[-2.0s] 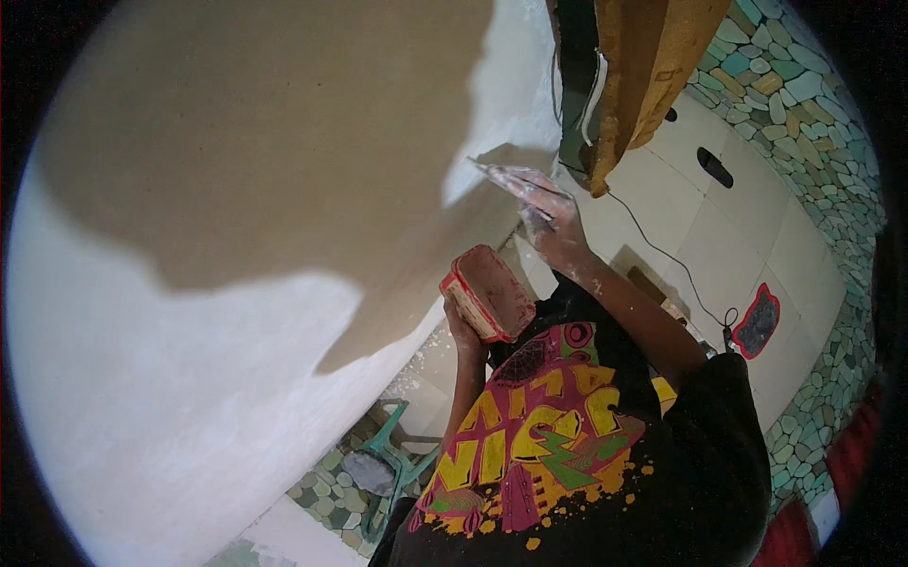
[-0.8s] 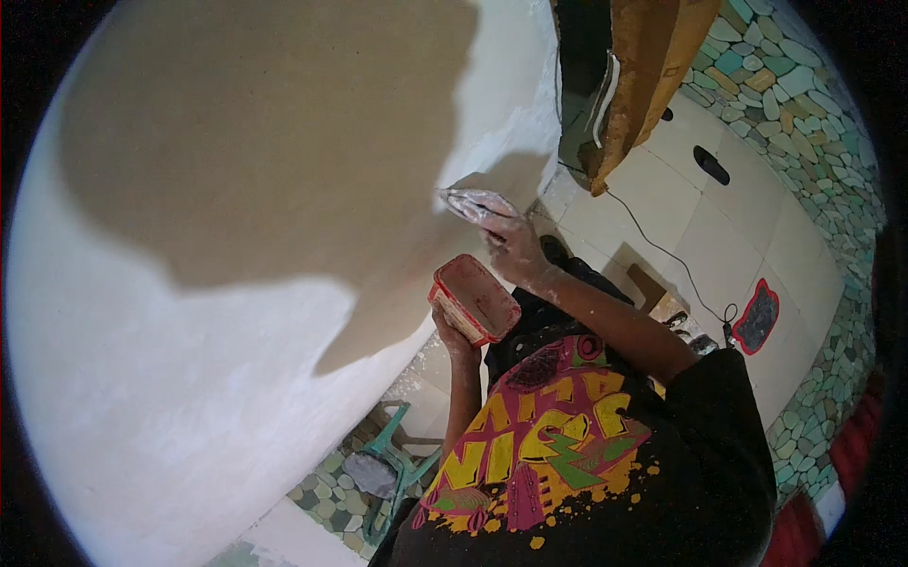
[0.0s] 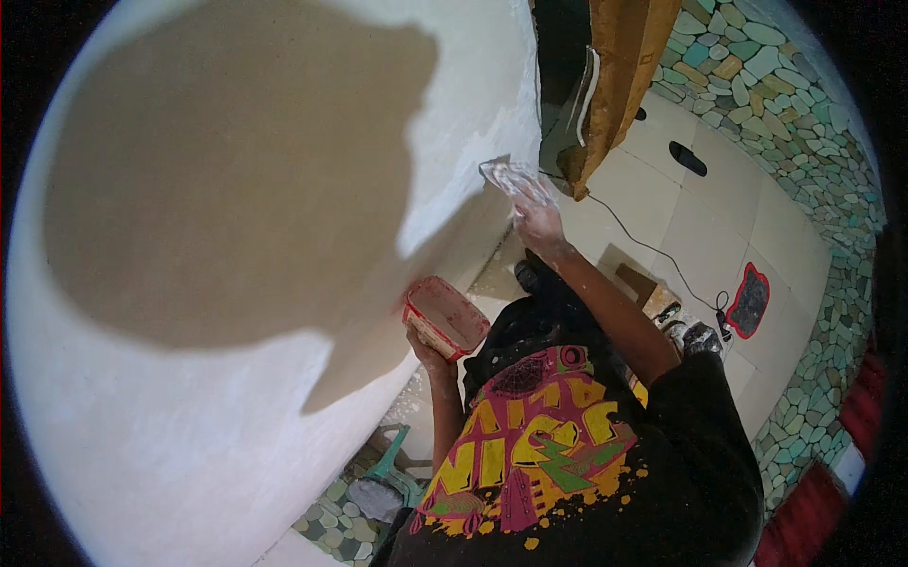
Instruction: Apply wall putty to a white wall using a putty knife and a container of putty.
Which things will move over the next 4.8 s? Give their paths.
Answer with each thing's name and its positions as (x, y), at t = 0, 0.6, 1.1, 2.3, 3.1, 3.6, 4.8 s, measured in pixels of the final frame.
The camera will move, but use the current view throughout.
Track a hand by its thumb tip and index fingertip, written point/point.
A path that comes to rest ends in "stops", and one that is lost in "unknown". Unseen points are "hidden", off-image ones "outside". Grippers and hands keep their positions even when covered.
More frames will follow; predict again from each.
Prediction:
red plastic putty container: (447, 318) (455, 318) (454, 325) (455, 335) (456, 337) stops
flat pink putty scraper: (511, 180) (517, 157) (531, 162) (490, 205) (534, 175) (526, 160) (516, 177)
left hand: (407, 323)/(420, 303) (413, 320)/(429, 301) (411, 326)/(429, 306) (412, 335)/(432, 316) (414, 334)/(432, 316) (420, 334)/(438, 318) (420, 330)/(440, 312)
right hand: (513, 199)/(501, 168) (519, 172)/(506, 149) (533, 190)/(524, 158) (505, 226)/(485, 200) (532, 186)/(529, 162) (535, 180)/(526, 149) (523, 201)/(515, 164)

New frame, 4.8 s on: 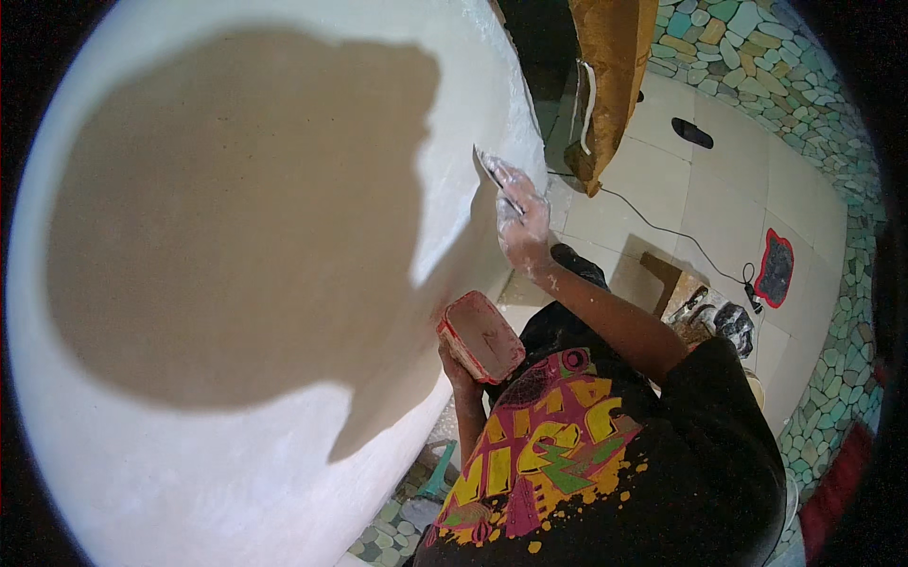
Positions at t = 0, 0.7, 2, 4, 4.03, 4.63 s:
red plastic putty container: (481, 337) (511, 281) (480, 242) (494, 240) (492, 240) (478, 242)
flat pink putty scraper: (497, 179) (568, 217) (529, 259) (529, 247) (531, 245) (493, 237)
left hand: (438, 337)/(456, 317) (458, 271)/(488, 250) (428, 255)/(445, 206) (440, 237)/(471, 208) (438, 237)/(470, 207) (425, 244)/(449, 208)
right hand: (508, 200)/(493, 167) (578, 216)/(582, 190) (542, 275)/(544, 213) (553, 264)/(539, 225) (551, 261)/(542, 224) (510, 266)/(509, 230)

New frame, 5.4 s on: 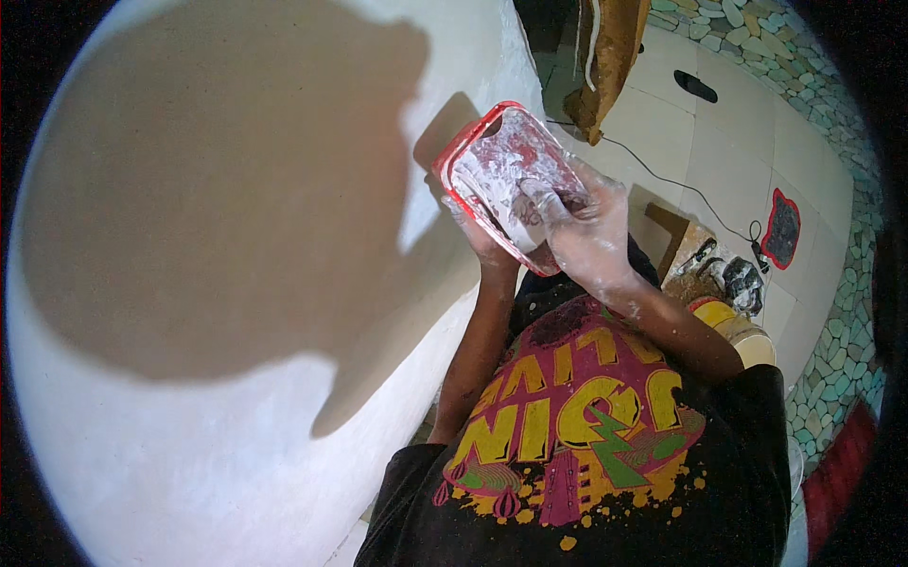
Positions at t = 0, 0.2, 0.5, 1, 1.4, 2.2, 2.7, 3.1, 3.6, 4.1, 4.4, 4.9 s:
red plastic putty container: (504, 189) (492, 187) (501, 185) (494, 194) (499, 189) (508, 187) (492, 192) (478, 227) (488, 255) (517, 273) (498, 274) (510, 258)
flat pink putty scraper: (518, 173) (525, 170) (520, 166) (512, 178) (500, 175) (497, 182) (539, 175) (550, 150) (534, 129) (549, 28) (486, 43) (492, 71)
left hand: (456, 198)/(466, 156) (448, 202)/(471, 160) (454, 205)/(467, 158) (445, 206)/(467, 166) (449, 203)/(479, 166) (466, 203)/(483, 174) (443, 202)/(467, 166) (428, 238)/(450, 201) (439, 269)/(462, 231) (460, 292)/(487, 238) (461, 291)/(476, 246) (495, 252)/(486, 236)
right hand: (532, 191)/(527, 158) (541, 192)/(538, 159) (532, 187)/(526, 159) (531, 198)/(527, 168) (521, 199)/(511, 159) (516, 200)/(495, 170) (559, 196)/(550, 170) (618, 150)/(595, 147) (575, 125)/(553, 99) (564, 57)/(545, 25) (505, 80)/(479, 31) (511, 110)/(480, 57)

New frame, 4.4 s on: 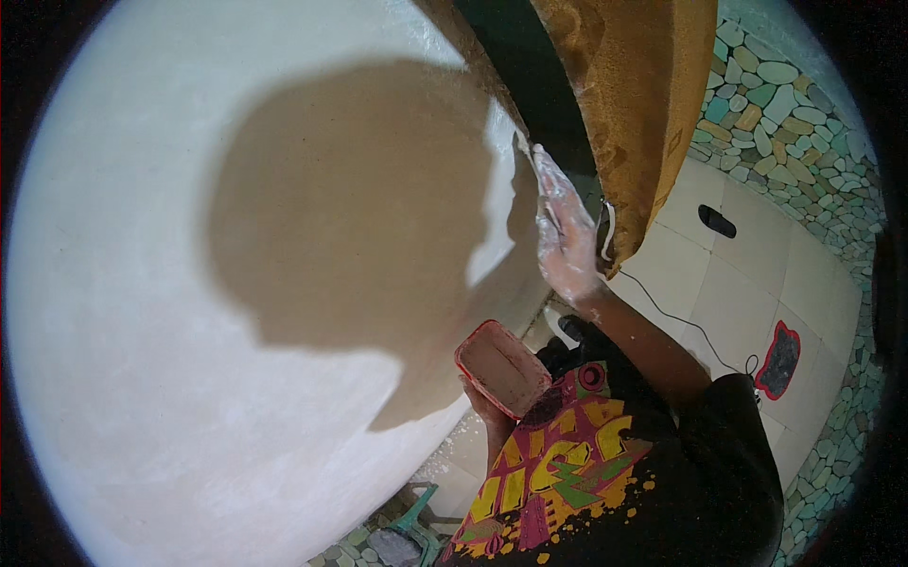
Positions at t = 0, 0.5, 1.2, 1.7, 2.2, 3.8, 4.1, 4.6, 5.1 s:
red plastic putty container: (502, 369) (514, 360) (511, 367) (514, 367) (513, 365) hidden (524, 363) stops
flat pink putty scraper: (539, 180) (538, 202) (534, 165) (523, 161) (553, 129) (536, 112) (544, 159) (556, 187) (520, 151)
left hand: (467, 375)/(489, 342) (504, 351)/(499, 337) (484, 360)/(496, 356) (474, 380)/(490, 353) (473, 378)/(488, 351) unknown
right hand: (546, 212)/(536, 169) (544, 236)/(532, 189) (549, 185)/(530, 153) (539, 192)/(514, 150) (561, 150)/(548, 118) (556, 146)/(540, 104) (561, 182)/(534, 142) (564, 216)/(536, 177) (546, 184)/(519, 145)

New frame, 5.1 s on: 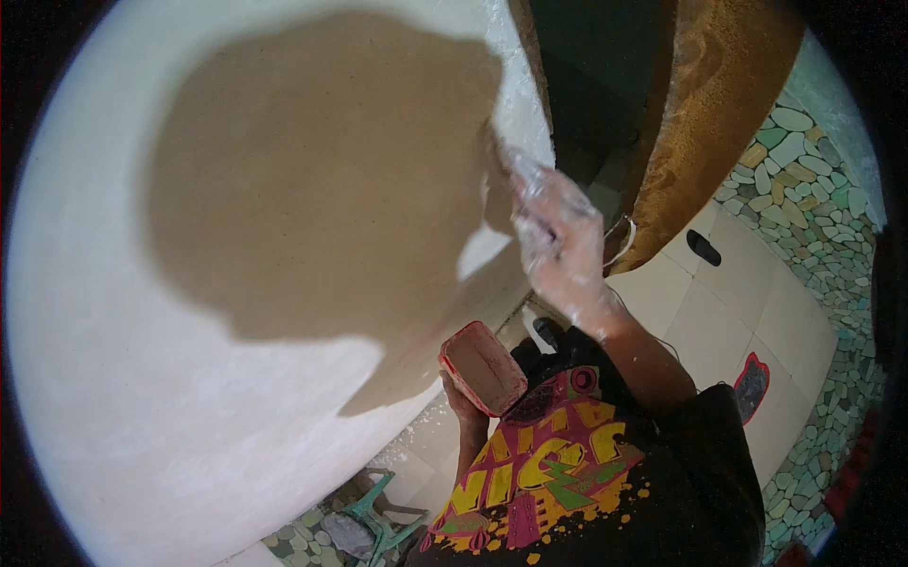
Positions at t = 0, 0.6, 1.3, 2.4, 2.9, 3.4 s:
flat pink putty scraper: (514, 173) (555, 168) (538, 177) (521, 141) (543, 129) (522, 176)
right hand: (533, 209)/(514, 168) (599, 179)/(580, 157) (546, 195)/(525, 162) (525, 175)/(498, 146) (569, 170)/(553, 117) (544, 216)/(515, 180)

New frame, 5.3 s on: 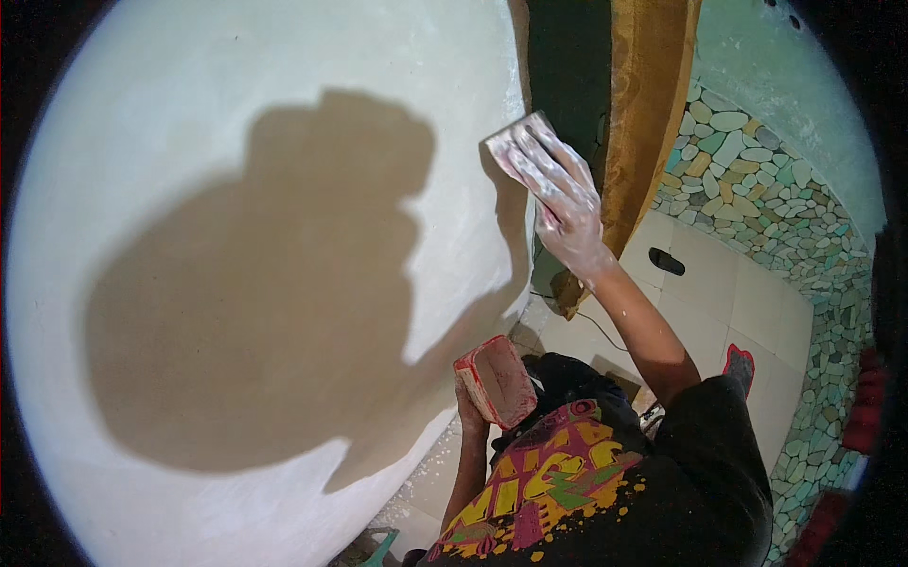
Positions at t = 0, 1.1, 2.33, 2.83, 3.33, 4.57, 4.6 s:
red plastic putty container: (495, 381) (496, 373) (494, 376) (491, 375) (493, 373) (492, 357) (492, 357)
flat pink putty scraper: (526, 160) (495, 207) (491, 160) (516, 68) (484, 130) (568, 280) (568, 284)
left hand: (453, 380)/(469, 363) (456, 368)/(474, 349) (451, 368)/(471, 349) (447, 374)/(464, 356) (451, 368)/(469, 351) (434, 354)/(471, 330) unknown
right hand: (536, 193)/(508, 162) (507, 231)/(490, 200) (517, 202)/(488, 160) (532, 102)/(508, 59) (512, 159)/(471, 124) (587, 301)/(580, 281) (587, 305)/(581, 282)

